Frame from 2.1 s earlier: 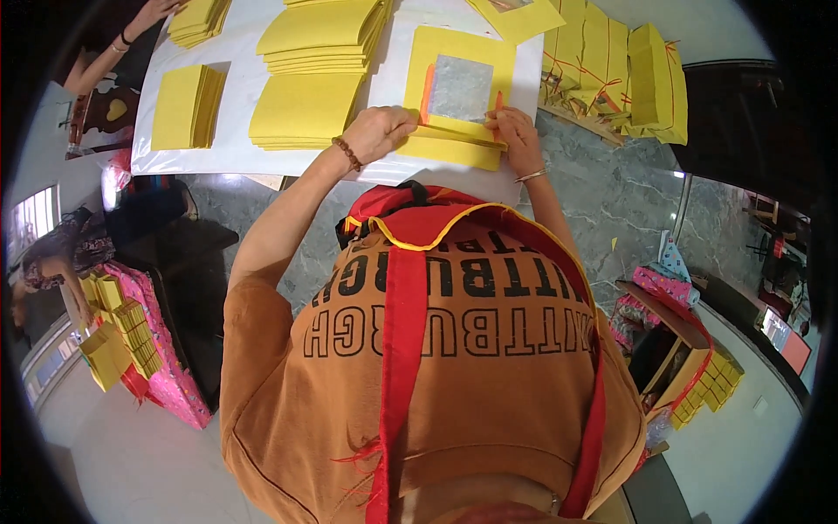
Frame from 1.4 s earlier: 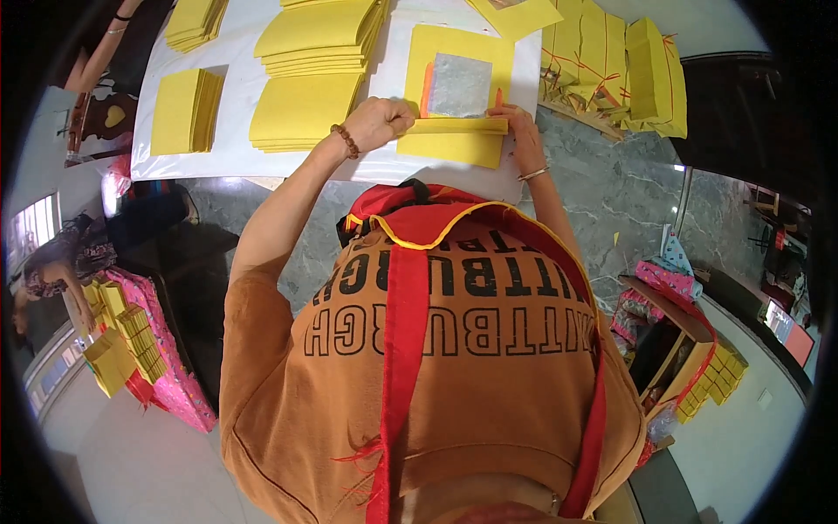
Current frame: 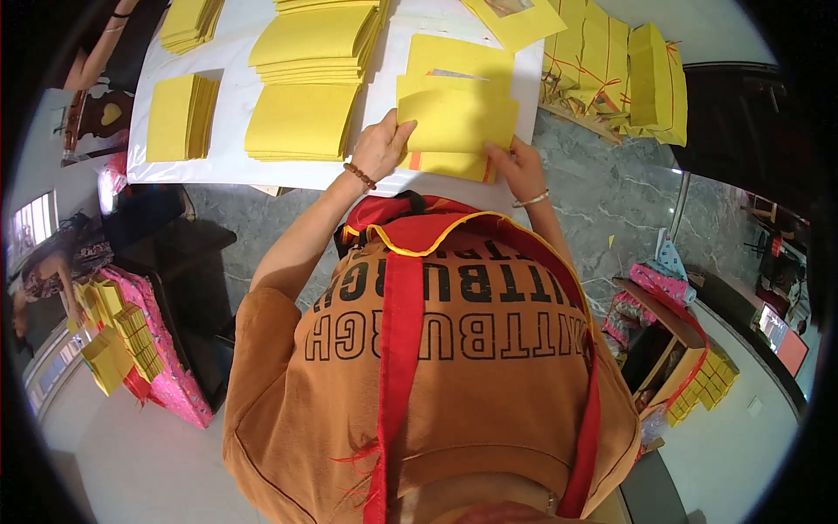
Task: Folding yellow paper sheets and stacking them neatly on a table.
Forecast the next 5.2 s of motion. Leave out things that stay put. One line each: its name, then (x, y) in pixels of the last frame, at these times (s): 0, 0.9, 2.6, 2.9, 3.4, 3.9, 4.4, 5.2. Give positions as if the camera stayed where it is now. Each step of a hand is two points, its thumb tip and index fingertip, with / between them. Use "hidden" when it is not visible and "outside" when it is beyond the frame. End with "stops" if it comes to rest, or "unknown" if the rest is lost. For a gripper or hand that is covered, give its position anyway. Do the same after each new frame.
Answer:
yellow paper sheet with silver foil: (456, 121) (451, 110) (450, 109) (449, 111) (449, 110) (356, 126) (309, 115) (298, 115)
left hand: (414, 123)/(403, 124) (414, 102)/(396, 103) (445, 110)/(440, 75) (460, 127)/(447, 85) (452, 146)/(459, 110) (338, 142)/(361, 115) (292, 143)/(312, 105) (410, 167)/(424, 137)
right hand: (487, 147)/(489, 138) (484, 121)/(502, 105) (428, 133)/(433, 98) (430, 135)/(433, 98) (496, 113)/(501, 89) (529, 125)/(518, 116) (517, 123)/(514, 113) (478, 145)/(479, 137)

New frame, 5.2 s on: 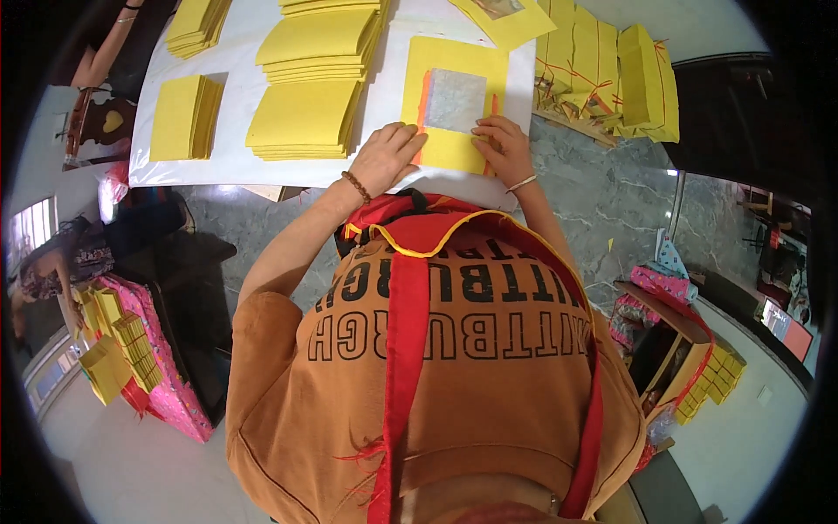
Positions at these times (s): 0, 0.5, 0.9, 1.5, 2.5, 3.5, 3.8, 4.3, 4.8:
yellow paper sheet with silver foil: (456, 103) (457, 111) (456, 122) (455, 129) (456, 124) (457, 122) (460, 115) (462, 117) (455, 132)
left hand: (412, 164)/(426, 133) (412, 145)/(411, 141) (410, 136)/(405, 136) (410, 133)/(408, 135) (409, 167)/(437, 140) (413, 136)/(414, 129) (411, 119)/(410, 104) (410, 122)/(421, 105) (409, 155)/(407, 151)
right hand: (477, 142)/(478, 134) (495, 126)/(484, 129) (502, 126)/(485, 126) (482, 147)/(482, 125) (487, 131)/(486, 122) (494, 135)/(488, 120) (488, 132)/(487, 121) (498, 135)/(496, 125) (495, 167)/(490, 159)

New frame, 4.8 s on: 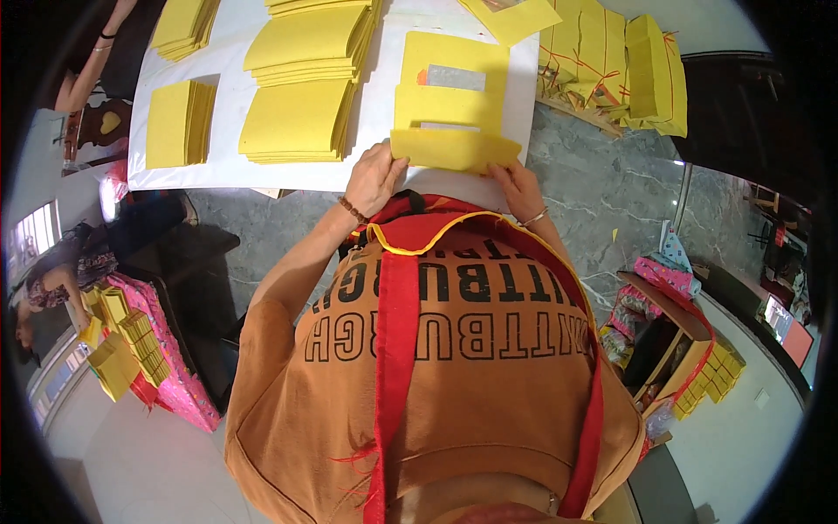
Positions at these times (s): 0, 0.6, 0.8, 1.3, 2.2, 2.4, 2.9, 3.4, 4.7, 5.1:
yellow paper sheet with silver foil: (452, 131) (447, 122) (448, 123) (447, 122) (447, 123) (440, 126) (445, 122) (433, 114) (308, 118) (295, 116)
left hand: (404, 158)/(402, 153) (403, 126)/(395, 125) (404, 125)/(393, 120) (461, 147)/(467, 120) (439, 125)/(440, 99) (436, 147)/(444, 108) (431, 164)/(446, 119) (420, 139)/(433, 110) (301, 154)/(309, 105) (292, 156)/(307, 100)
right hand: (493, 167)/(488, 158) (488, 128)/(507, 112) (487, 128)/(503, 113) (488, 127)/(495, 117) (437, 154)/(440, 124) (430, 156)/(432, 126) (463, 147)/(470, 119) (456, 129)/(457, 111) (512, 123)/(508, 113) (507, 128)/(506, 116)

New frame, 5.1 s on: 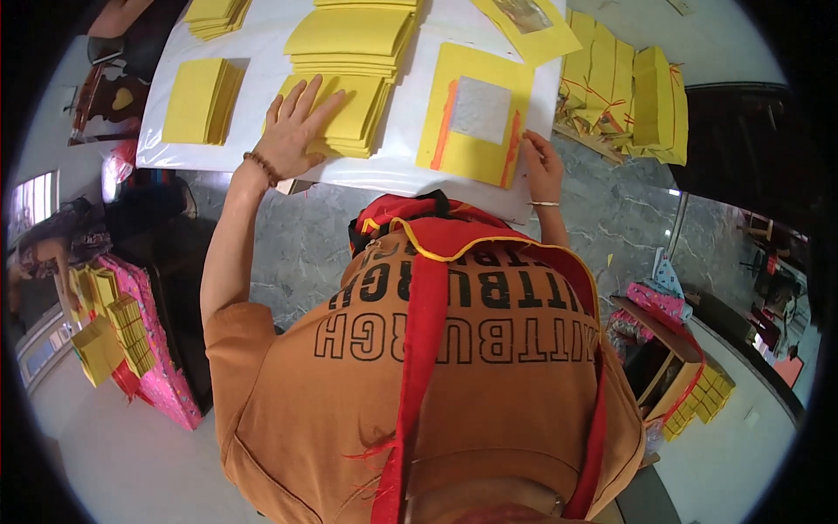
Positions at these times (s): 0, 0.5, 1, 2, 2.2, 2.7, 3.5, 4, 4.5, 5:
yellow paper sheet with silver foil: (479, 113) (479, 113) (480, 116) (481, 115) (480, 115) (474, 137) (475, 136) (478, 128) (475, 140) (475, 129)
left hand: (318, 147)/(343, 93) (423, 156)/(423, 125) (433, 171)/(444, 151) (439, 172)/(450, 149) (438, 167)/(444, 152) (436, 138)/(434, 137) (437, 138)/(430, 143) (437, 131)/(437, 106) (423, 167)/(433, 154) (431, 131)/(418, 139)
right hand: (527, 144)/(526, 133) (519, 144)/(524, 128) (508, 143)/(506, 133) (531, 137)/(515, 128) (517, 141)/(510, 133) (523, 144)/(513, 131) (504, 156)/(511, 131) (510, 149)/(511, 133) (510, 191)/(510, 178) (510, 145)/(513, 139)

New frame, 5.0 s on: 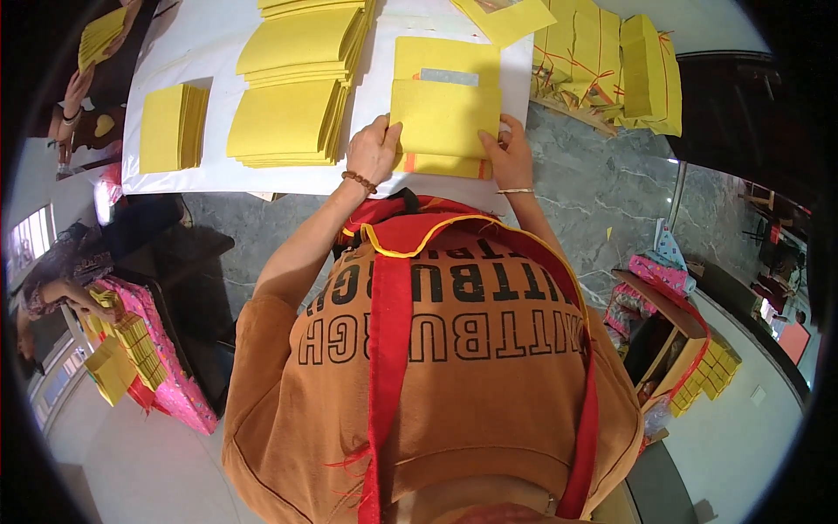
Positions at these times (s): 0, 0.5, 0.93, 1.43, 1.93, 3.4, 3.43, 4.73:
yellow paper sheet with silver foil: (445, 119) (444, 121) (444, 121) (443, 121) (441, 119) (280, 122) stops
left hand: (399, 127)/(387, 136) (397, 123)/(389, 130) (407, 133)/(398, 109) (461, 141)/(464, 110) (431, 117)/(436, 92) (268, 147)/(280, 118) (266, 146)/(279, 118) (408, 142)/(400, 108)
right hand: (484, 132)/(488, 125) (480, 134)/(491, 114) (480, 134)/(490, 116) (483, 134)/(491, 117) (422, 141)/(438, 103) (527, 115)/(511, 106) (524, 114)/(508, 106) (496, 124)/(498, 108)

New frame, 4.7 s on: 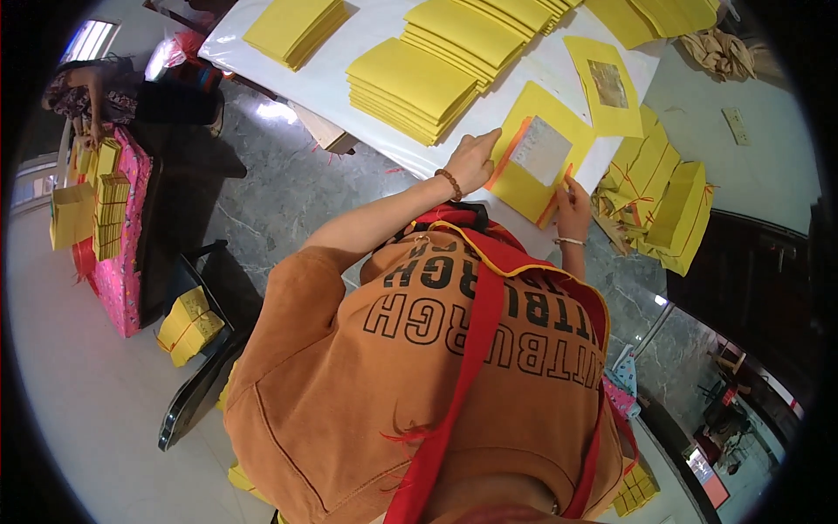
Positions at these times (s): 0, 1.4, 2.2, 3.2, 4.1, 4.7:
yellow paper sheet with silver foil: (538, 152) (540, 160) (530, 168) (528, 167) (539, 164) (526, 173)
left hand: (489, 165)/(496, 135) (517, 193)/(516, 189) (511, 165)/(504, 169) (510, 162)/(502, 166) (493, 152)/(514, 144) (481, 169)/(480, 167)
right hand: (558, 190)/(565, 178) (563, 190)/(566, 184) (571, 183)/(564, 176) (544, 197)/(555, 177) (558, 190)/(559, 181) (543, 209)/(544, 216)

